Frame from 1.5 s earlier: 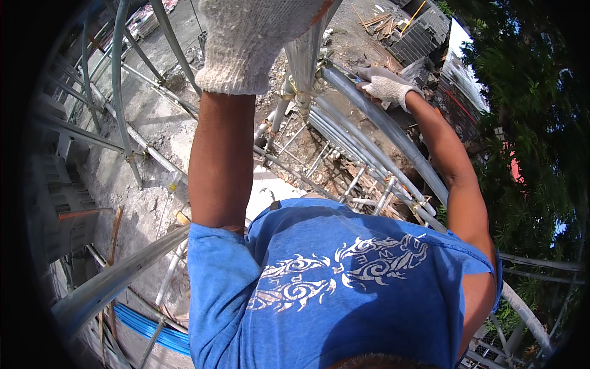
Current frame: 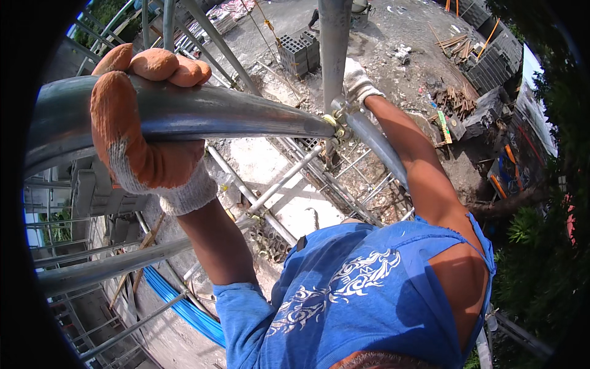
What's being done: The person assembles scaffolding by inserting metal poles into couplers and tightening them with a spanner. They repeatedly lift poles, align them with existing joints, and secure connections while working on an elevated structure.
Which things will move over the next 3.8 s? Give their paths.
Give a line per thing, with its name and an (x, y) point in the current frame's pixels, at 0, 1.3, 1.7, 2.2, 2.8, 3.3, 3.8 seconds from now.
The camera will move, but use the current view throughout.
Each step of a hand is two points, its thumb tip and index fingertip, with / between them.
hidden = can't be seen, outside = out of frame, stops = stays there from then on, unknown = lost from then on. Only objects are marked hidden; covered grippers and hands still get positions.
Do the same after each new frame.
steel spanner: hidden hidden hidden (332, 90) (336, 89) (339, 92) (366, 77)
left hand: (98, 112)/(122, 49) (86, 117)/(112, 48) (84, 120)/(114, 55) (78, 127)/(109, 62) (78, 135)/(108, 76) (78, 135)/(108, 79) (77, 149)/(113, 66)
right hand: (333, 70)/(330, 61) (340, 88)/(340, 84) (333, 85)/(335, 87) (331, 82)/(336, 83) (325, 78)/(326, 73) (329, 83)/(333, 81) (358, 73)/(363, 84)

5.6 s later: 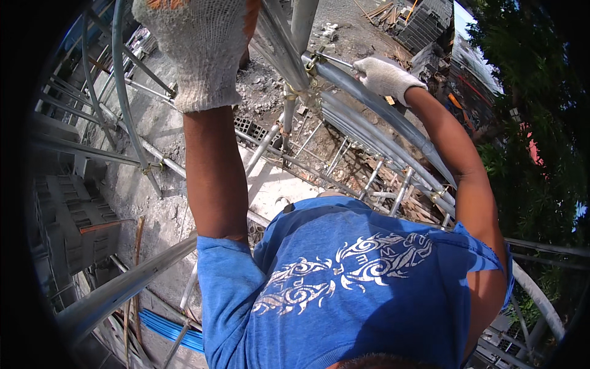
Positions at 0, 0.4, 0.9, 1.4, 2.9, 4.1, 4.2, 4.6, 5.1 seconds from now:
steel spanner: (339, 62) (320, 65) (306, 59) (312, 34) (440, 107) (420, 107) stops
right hand: (360, 76)/(358, 71) (328, 70)/(318, 65) (279, 47)/(272, 41) (308, 49)/(304, 54) (435, 96)/(424, 93) (416, 104)/(408, 103) (412, 104)/(406, 102) (409, 106)/(402, 103) (415, 104)/(406, 104)

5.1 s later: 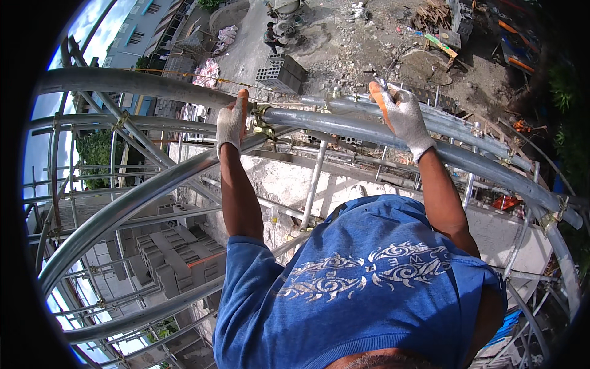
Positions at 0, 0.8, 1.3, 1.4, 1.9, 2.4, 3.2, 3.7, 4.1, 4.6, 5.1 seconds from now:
steel spanner: (383, 86) (380, 86) (382, 86) (381, 86) (381, 88) (381, 88) (416, 78) (412, 176) (422, 207) (464, 196) (537, 189)
left hand: (246, 90)/(245, 112) (261, 104)/(253, 111) (261, 98)/(257, 109) (255, 99)/(249, 108) (258, 96)/(252, 109) (254, 103)/(248, 118) (243, 87)/(241, 85) (371, 191)/(369, 190) (386, 211)/(393, 201) (436, 206)/(444, 202) (525, 198)/(521, 183)
right hand: (375, 89)/(370, 93) (373, 94)/(369, 90) (371, 89)/(377, 100) (373, 92)/(372, 92) (373, 93)/(370, 89) (371, 90)/(377, 101) (402, 71)/(393, 82) (411, 163)/(384, 159) (406, 199)/(400, 195) (458, 224)/(471, 210) unknown

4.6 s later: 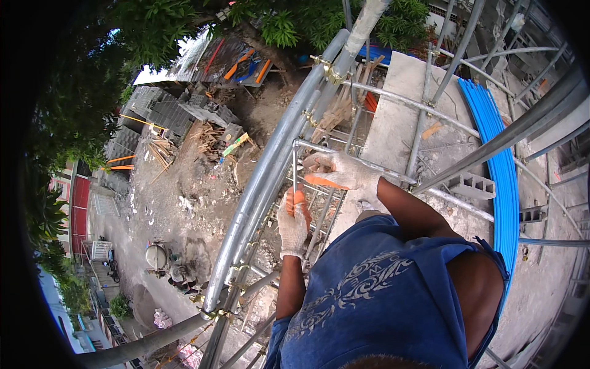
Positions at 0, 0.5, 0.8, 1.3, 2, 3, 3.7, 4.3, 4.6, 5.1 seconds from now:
steel spanner: (295, 170) (296, 94) (292, 72) (298, 83) (307, 79) (305, 78) (307, 83) (305, 81) (306, 79) (303, 75)
left hand: (300, 197)/(300, 188) (299, 108)/(295, 111) (291, 87)/(290, 86) (295, 95)/(294, 96) (301, 92)/(301, 86) (296, 91)/(300, 79) (297, 99)/(300, 89) (297, 91)/(293, 93) stops
right hand: (309, 177)/(307, 163) (382, 2)/outside outside (385, 9)/outside (444, 15)/(407, 0) outside outside (365, 4)/outside (374, 10)/outside outside

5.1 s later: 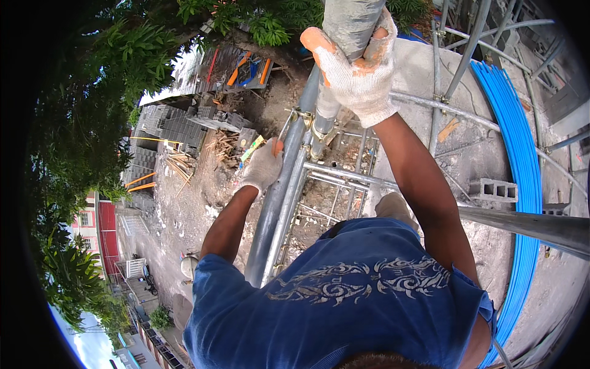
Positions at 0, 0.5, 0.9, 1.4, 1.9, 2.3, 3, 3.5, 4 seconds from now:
steel spanner: (285, 127) (295, 114) (295, 110) (290, 119) (289, 113) (290, 120) (292, 130) (287, 129) (285, 131)
galvanized scaffold pole: (270, 212) (270, 212) (270, 212) (270, 293) (234, 281) (258, 262) (273, 216) (271, 220) (270, 225)
left hand: (281, 147)/(277, 145) (293, 137)/(293, 135) (294, 130)/(294, 129) (314, 150)/(295, 136) (307, 147)/(292, 131) (309, 151)/(293, 133) (284, 158)/(280, 145) (279, 158)/(274, 156) (278, 154)/(273, 151)
right hand: (317, 42)/outside (397, 1)/(356, 0) (362, 2)/(348, 3) (333, 168)/(334, 154) (290, 236)/(286, 231) (298, 244)/(296, 237) (266, 192)/(281, 181) (262, 195)/(275, 184) (268, 199)/(277, 187)

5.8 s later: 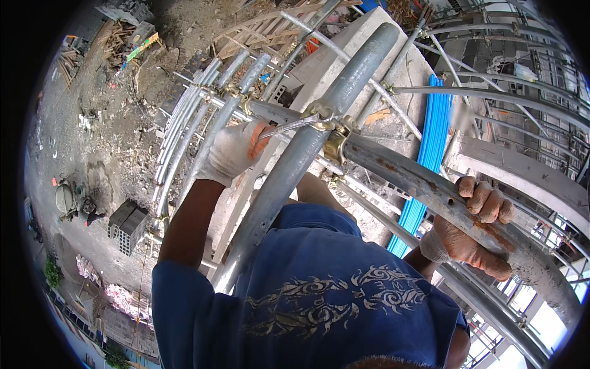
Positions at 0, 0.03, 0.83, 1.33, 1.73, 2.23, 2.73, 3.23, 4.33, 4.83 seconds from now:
steel spanner: (293, 126) (293, 125) (273, 101) (230, 96) (151, 208) (153, 194) (163, 193) (169, 194) (187, 180) (213, 149)
galvanized scaffold pole: (263, 217) (263, 217) (263, 217) (263, 217) (263, 217) (263, 217) (230, 268) (237, 256) (227, 269) (217, 281)
left hand: (264, 141)/(265, 129) (265, 139)/(267, 127) (261, 119)/(256, 118) (216, 142)/(220, 151) (177, 238)/(218, 224) (178, 221)/(220, 223) (194, 226)/(232, 227) (199, 228)/(236, 232) (224, 226)/(244, 218) (228, 209)/(231, 177)
right hand: (498, 289)/(507, 219) (499, 289)/(508, 219) (457, 178)/(468, 151) (449, 161)/(444, 120) (481, 186)/(486, 151) (407, 222)/(412, 204) (310, 102)/(367, 99) (377, 105)/(349, 85) (314, 102)/(328, 84) (300, 229)/(306, 194)

